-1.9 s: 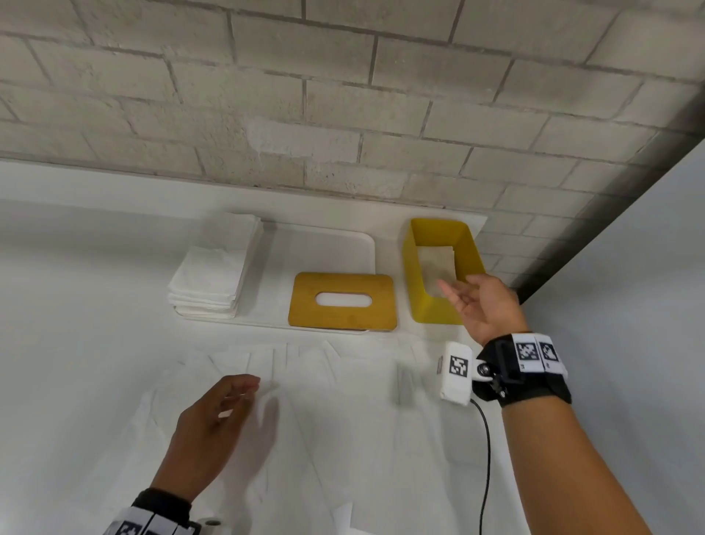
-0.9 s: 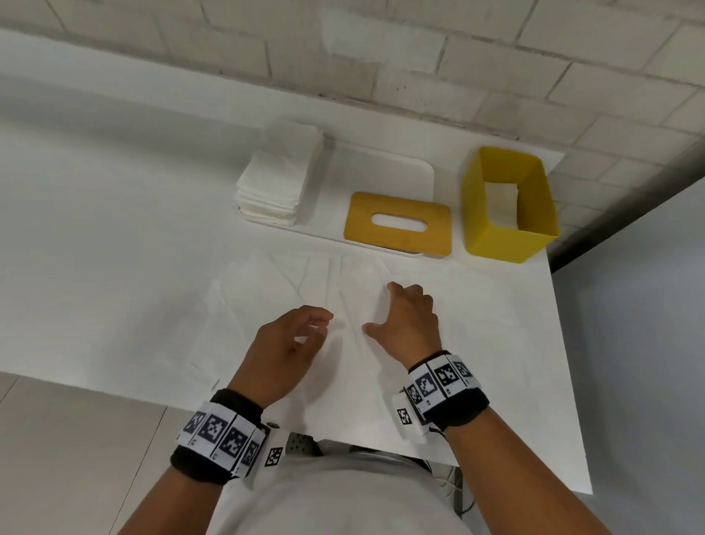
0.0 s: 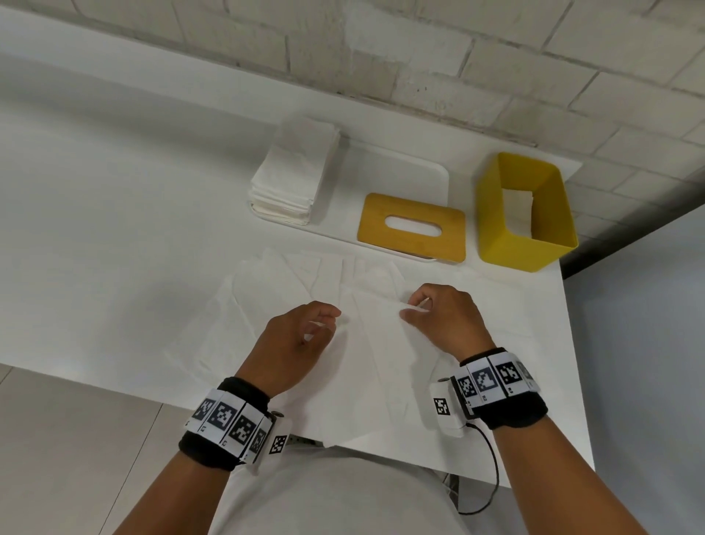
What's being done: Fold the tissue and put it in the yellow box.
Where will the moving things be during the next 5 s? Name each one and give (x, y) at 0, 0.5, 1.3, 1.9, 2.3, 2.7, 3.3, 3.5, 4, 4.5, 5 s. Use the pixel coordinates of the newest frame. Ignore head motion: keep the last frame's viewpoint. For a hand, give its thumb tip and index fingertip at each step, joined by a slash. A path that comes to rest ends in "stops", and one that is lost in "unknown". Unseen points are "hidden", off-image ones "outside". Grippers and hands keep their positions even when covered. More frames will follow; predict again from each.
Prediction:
white folded tissues: (388, 336) (410, 320) (425, 277) (378, 275) (383, 269) (367, 319) (311, 312) (311, 312) (321, 303) (330, 306) (331, 302)
white tissue sheet: hidden hidden hidden hidden hidden hidden (381, 318) (395, 329) (430, 309) (496, 316) (496, 316)
left hand: (328, 324)/(339, 316) (328, 320)/(338, 314) (383, 248)/(401, 256) (369, 229)/(391, 224) (390, 262)/(368, 220) (365, 281)/(372, 283) (303, 270)/(309, 275) (303, 271)/(312, 276) (312, 271)/(320, 277) (322, 274)/(330, 280) (323, 265)/(333, 271)
right hand: (401, 310)/(409, 309) (442, 285)/(443, 275) (454, 253)/(452, 236) (356, 319)/(377, 246) (387, 269)/(376, 260) (383, 267)/(387, 276) (385, 329)/(391, 311) (394, 310)/(401, 306) (455, 291)/(451, 296) (390, 328)/(395, 299) (432, 299)/(421, 292)

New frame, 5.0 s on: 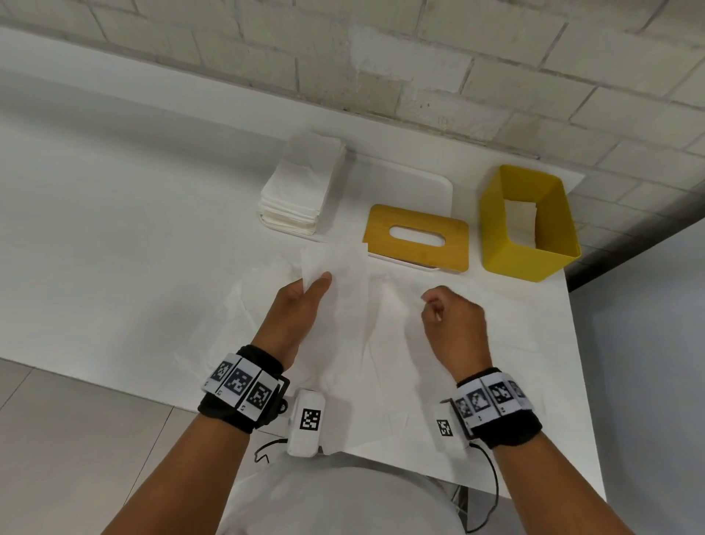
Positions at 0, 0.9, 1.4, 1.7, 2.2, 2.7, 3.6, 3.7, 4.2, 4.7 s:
white folded tissues: (335, 309) (382, 304) (385, 302) (387, 302) (389, 302) (392, 304) (391, 291) (389, 292) (383, 284) (385, 287)
left hand: (327, 272)/(337, 278) (346, 252)/(375, 252) (367, 272)/(381, 266) (366, 272)/(384, 270) (358, 272)/(381, 272) (364, 276)/(386, 276) (375, 252)/(383, 264) (373, 250)/(381, 262) (367, 248)/(375, 260) (371, 256)/(376, 268)
right hand: (434, 307)/(423, 300) (416, 288)/(412, 278) (417, 287)/(414, 279) (417, 286)/(416, 278) (421, 286)/(420, 277) (425, 284)/(424, 274) (422, 263)/(415, 269) (424, 263)/(428, 258) (412, 261)/(417, 255) (425, 255)/(422, 262)

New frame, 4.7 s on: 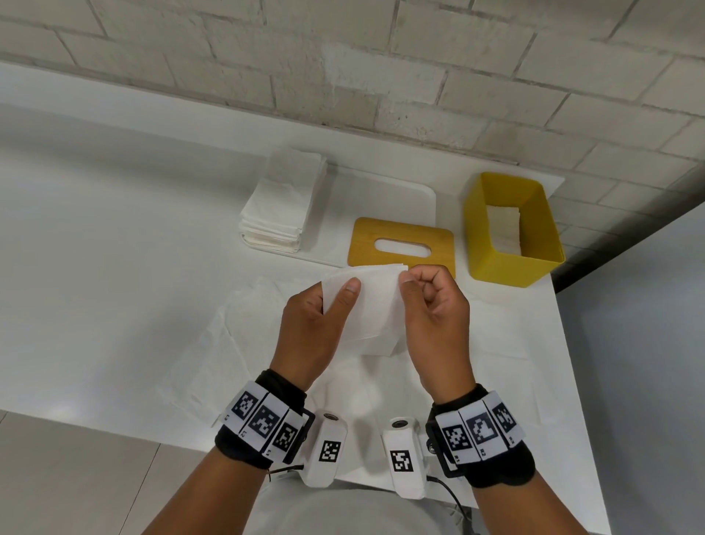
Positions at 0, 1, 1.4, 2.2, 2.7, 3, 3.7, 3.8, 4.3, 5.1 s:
white folded tissues: (369, 309) (280, 334) (276, 345) (280, 343) (282, 338) (290, 328) (358, 317) (354, 311) (344, 310) (248, 296)
white tissue sheet: hidden hidden hidden (348, 355) (352, 349) (394, 289) hidden hidden hidden hidden
left hand: (353, 278)/(360, 289) (265, 305)/(272, 313) (265, 323)/(271, 331) (272, 321)/(275, 332) (272, 307)/(277, 320) (278, 299)/(288, 304) (337, 293)/(347, 321) (330, 293)/(351, 309) (326, 280)/(350, 286) (215, 277)/(237, 278)
right hand: (407, 274)/(405, 282) (392, 365)/(397, 333) (342, 360)/(371, 329) (340, 349)/(361, 331) (352, 331)/(356, 337) (417, 264)/(424, 272) (389, 266)/(391, 271) (387, 265)/(388, 270) (373, 262)/(375, 268) (345, 357)/(371, 322)

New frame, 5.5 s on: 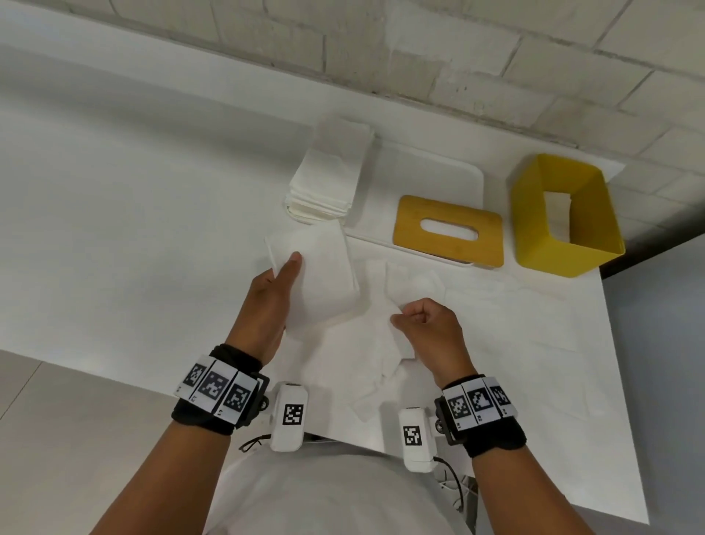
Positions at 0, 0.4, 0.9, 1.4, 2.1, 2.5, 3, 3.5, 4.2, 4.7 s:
white folded tissues: (317, 276) (343, 275) (355, 282) (364, 294) (372, 291) (395, 285) (395, 284) (415, 295) (425, 292) (488, 286)
white tissue sheet: (394, 329) (430, 328) (434, 319) (490, 304) (515, 309) (515, 309) (535, 329) hidden hidden hidden
white tissue sheet: hidden hidden hidden hidden hidden hidden hidden (485, 345) (527, 321) hidden
left hand: (297, 255)/(316, 264) (324, 254)/(341, 266) (335, 261)/(352, 269) (333, 273)/(345, 275) (347, 265)/(360, 272) (377, 254)/(393, 263) (377, 250)/(394, 264) (401, 257)/(412, 268) (412, 252)/(425, 266) (465, 247)/(492, 256)
right hand: (394, 316)/(399, 314) (424, 319)/(435, 310) (424, 311)/(435, 288) (500, 282)/(501, 270) (501, 331)/(507, 298) (489, 346)/(476, 324) (563, 326)/(552, 318) (477, 340)/(495, 320) (535, 299)/(555, 309) (519, 260)/(526, 266)

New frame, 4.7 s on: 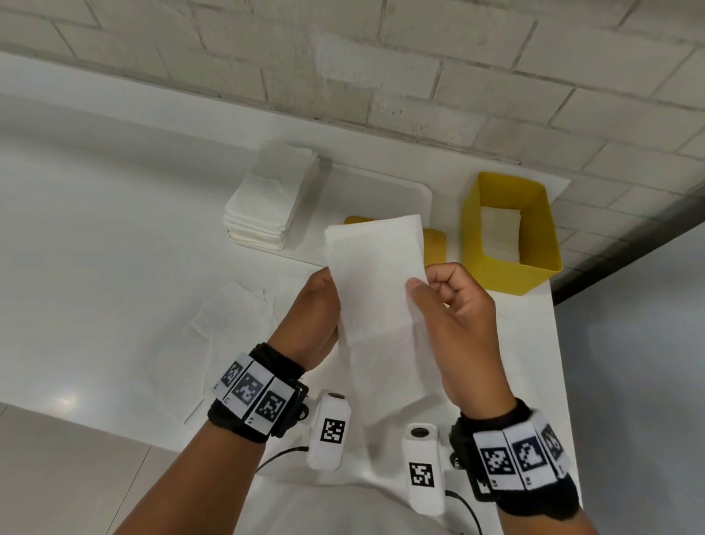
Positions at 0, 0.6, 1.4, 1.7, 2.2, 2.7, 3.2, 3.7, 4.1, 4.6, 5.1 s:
white folded tissues: (380, 309) (385, 305) (393, 295) (388, 295) (384, 321) (396, 324) (411, 331) (398, 287) (396, 290) (398, 285) (406, 271)
left hand: (359, 269)/(384, 278) (358, 262)/(398, 266) (379, 301)/(378, 314) (344, 300)/(339, 292) (337, 321)/(341, 309) (373, 323)/(373, 293) (387, 313)/(395, 307) (388, 295)/(394, 278) (390, 293)/(392, 269) (395, 287)/(393, 271) (384, 269)/(400, 264)
right hand: (411, 281)/(416, 287) (418, 280)/(417, 284) (397, 308)/(393, 278) (435, 293)/(435, 285) (433, 330)/(432, 322) (435, 335)/(434, 327) (434, 340)/(438, 338) (414, 284)/(431, 258) (416, 284)/(413, 272) (418, 280)/(413, 262) (424, 273)/(416, 258)

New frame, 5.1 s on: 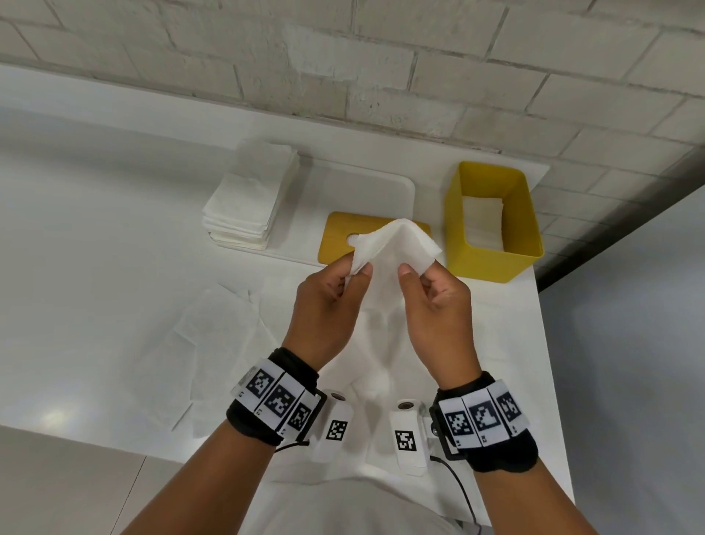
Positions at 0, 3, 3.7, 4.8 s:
white folded tissues: (391, 265) (484, 221) stops
white tissue sheet: (370, 286) (370, 286) (370, 286) (329, 388)
left hand: (366, 263)/(381, 257) (304, 327)/(316, 318) (320, 360)/(326, 352) (302, 336)/(317, 333)
right hand: (406, 265)/(397, 251) (510, 227)/(511, 220) (370, 331)/(390, 305) (346, 356)/(355, 370)

